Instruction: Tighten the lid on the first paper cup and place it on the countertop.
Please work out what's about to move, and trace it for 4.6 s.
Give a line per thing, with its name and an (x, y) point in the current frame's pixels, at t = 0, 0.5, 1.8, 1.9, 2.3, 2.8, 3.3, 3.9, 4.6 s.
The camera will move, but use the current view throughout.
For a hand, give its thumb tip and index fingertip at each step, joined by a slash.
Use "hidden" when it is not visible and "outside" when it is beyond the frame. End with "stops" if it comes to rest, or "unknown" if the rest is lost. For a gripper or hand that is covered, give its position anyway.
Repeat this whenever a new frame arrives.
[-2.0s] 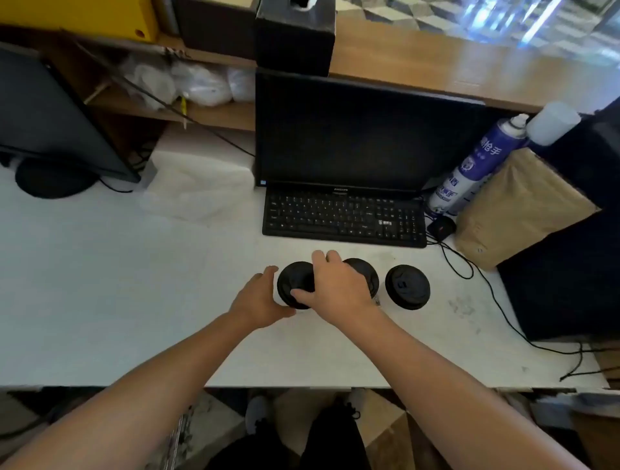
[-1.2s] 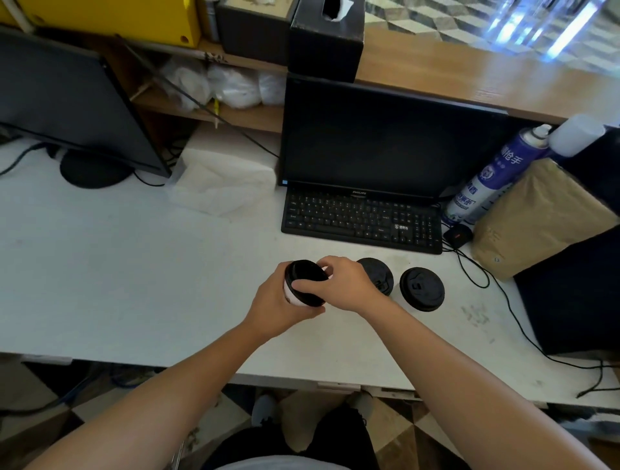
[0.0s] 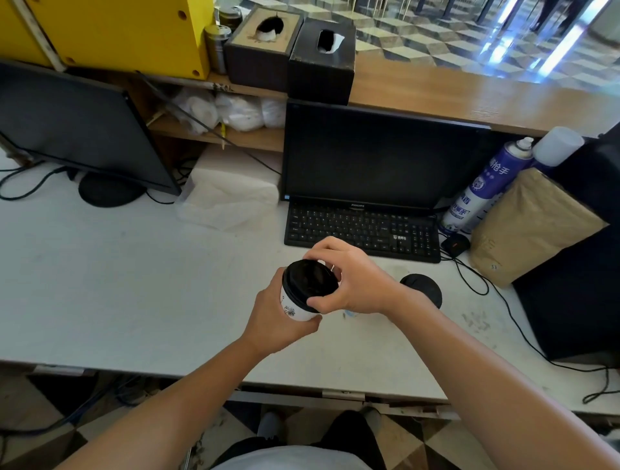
white paper cup with black lid: (305, 292) (294, 281) (287, 281) (286, 281) (295, 294) (281, 283) (278, 282) (285, 293) (291, 282)
left hand: (321, 318)/(305, 274) (321, 300)/(289, 258) (311, 299)/(282, 257) (310, 302)/(279, 257) (308, 321)/(296, 272) (307, 300)/(280, 258) (306, 301)/(276, 260) (288, 328)/(282, 278) (269, 272)/(284, 266)
right hand: (306, 300)/(300, 266) (285, 276)/(302, 251) (279, 282)/(297, 258) (278, 286)/(297, 258) (302, 306)/(293, 262) (269, 276)/(299, 264) (268, 290)/(284, 261) (313, 278)/(296, 277) (311, 278)/(298, 271)

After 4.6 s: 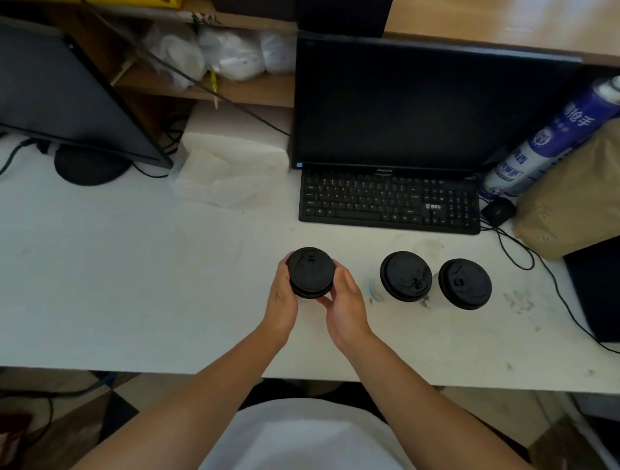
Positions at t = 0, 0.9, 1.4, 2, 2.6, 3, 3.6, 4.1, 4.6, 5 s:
white paper cup with black lid: (311, 275) (305, 291) (308, 288) (316, 292) (310, 290) (310, 281) (305, 261) (299, 235) (301, 169) (316, 163)
left hand: (286, 265)/(302, 255) (275, 278)/(285, 289) (275, 278)/(293, 285) (285, 280)/(305, 282) (275, 268)/(293, 276) (259, 291)/(236, 274) (268, 297)/(235, 274) stops
right hand: (335, 269)/(319, 261) (325, 264)/(307, 277) (333, 272)/(317, 269) (343, 272)/(323, 273) (305, 325)/(313, 273) (297, 305)/(315, 266) (293, 282)/(310, 245) (310, 260)/(300, 211) (316, 206)/(270, 164) (314, 202)/(288, 174)

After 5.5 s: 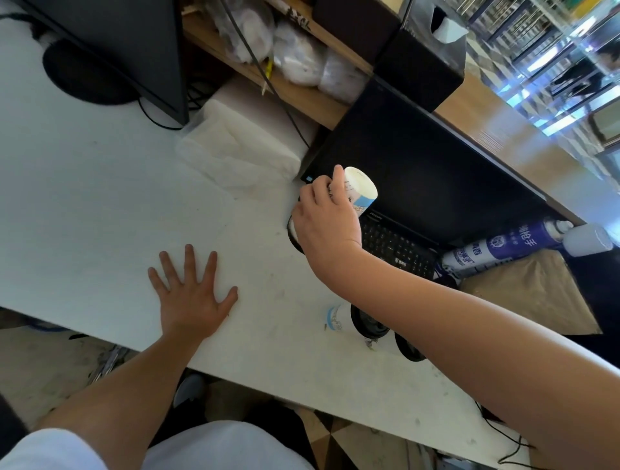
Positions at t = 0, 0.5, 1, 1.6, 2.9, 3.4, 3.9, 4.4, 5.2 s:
white paper cup with black lid: (341, 202) (326, 196) (303, 247) (339, 247) (408, 228) (462, 186) (543, 91) (526, 77) (501, 83)
left hand: (234, 286)/(207, 253) (234, 286)/(208, 253) (234, 287)/(208, 254) (316, 277)/(338, 232) (412, 258)/(410, 208) (458, 213)/(463, 162) (536, 118)/(546, 65) (526, 92)/(533, 62) (493, 102)/(495, 71)
right hand: (321, 228)/(311, 195) (308, 231)/(324, 170) (285, 272)/(312, 232) (326, 271)/(346, 227) (398, 251)/(414, 211) (458, 202)/(474, 164) (540, 108)/(557, 73) (527, 85)/(534, 63) (495, 94)/(512, 67)

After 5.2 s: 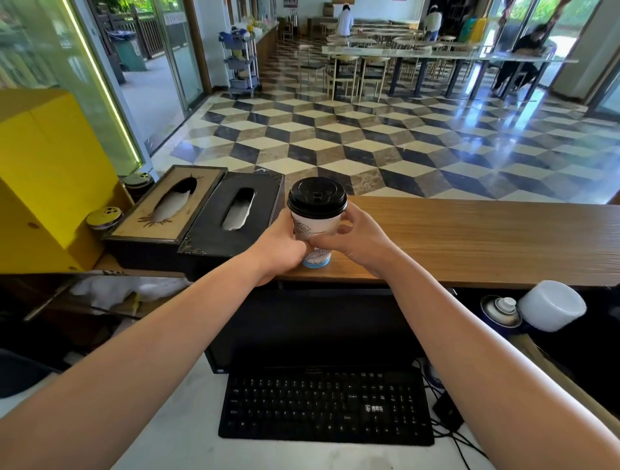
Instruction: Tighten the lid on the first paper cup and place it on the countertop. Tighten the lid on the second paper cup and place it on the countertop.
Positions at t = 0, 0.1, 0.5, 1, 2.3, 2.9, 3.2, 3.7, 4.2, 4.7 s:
left hand: (315, 246)/(308, 214) (315, 248)/(308, 220) (297, 253)/(285, 224) (295, 347)/(300, 302) outside outside outside outside outside outside
right hand: (308, 242)/(318, 205) (308, 242)/(317, 206) (319, 253)/(340, 209) (323, 339)/(333, 318) outside outside outside outside outside outside

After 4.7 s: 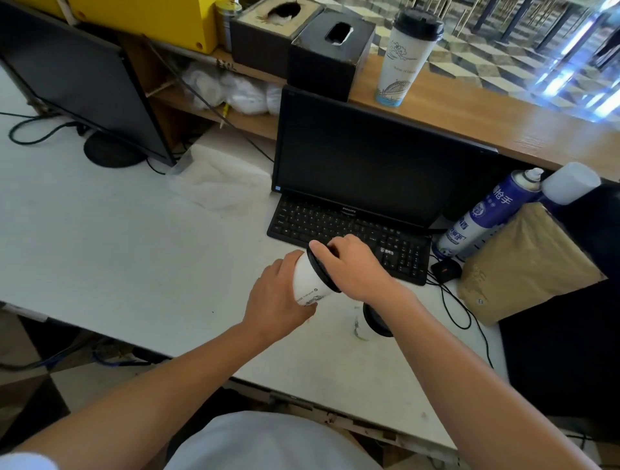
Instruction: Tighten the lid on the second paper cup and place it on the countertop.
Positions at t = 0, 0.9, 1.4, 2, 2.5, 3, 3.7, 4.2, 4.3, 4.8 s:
white paper cup with black lid: (312, 278) (310, 283) (311, 286) (300, 287) (305, 293) (295, 277) (294, 279) (304, 283) (305, 285) (298, 278)
left hand: (319, 303)/(301, 253) (326, 312)/(324, 260) (323, 316)/(323, 267) (313, 317)/(312, 269) (311, 323)/(318, 278) (315, 306)/(303, 261) (310, 289)/(289, 258) (328, 304)/(304, 255) (324, 303)/(308, 262) (329, 299)/(303, 260)
right hand: (314, 241)/(326, 262) (302, 274)/(316, 244) (303, 281)/(321, 259) (316, 296)/(294, 244) (310, 307)/(301, 256) (288, 272)/(310, 256) (295, 235)/(314, 260) (302, 247)/(329, 253) (294, 250)/(325, 251) (285, 254)/(318, 256)

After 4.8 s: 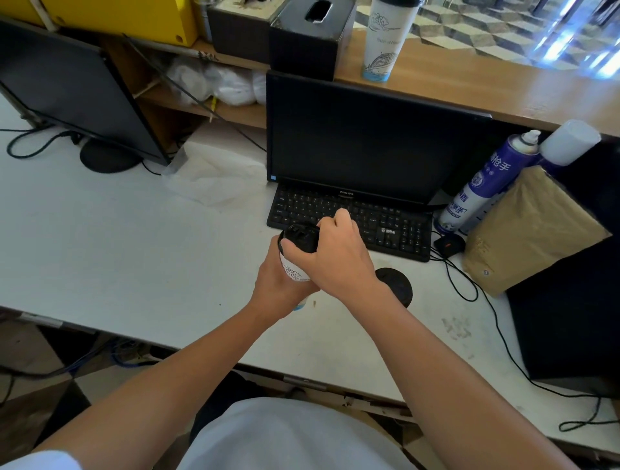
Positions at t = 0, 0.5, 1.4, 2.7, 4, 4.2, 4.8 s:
white paper cup with black lid: (297, 262) (302, 265) (297, 254) (304, 282) (304, 278) stops
left hand: (331, 279)/(302, 244) (331, 277)/(299, 238) (319, 280)/(298, 233) (282, 257)/(308, 263) (275, 270)/(282, 272) (277, 263)/(282, 270) (276, 263)/(291, 262)
right hand: (282, 238)/(316, 238) (297, 225)/(325, 250) (321, 190)/(326, 236) (327, 266)/(302, 269) (330, 269)/(315, 270) stops

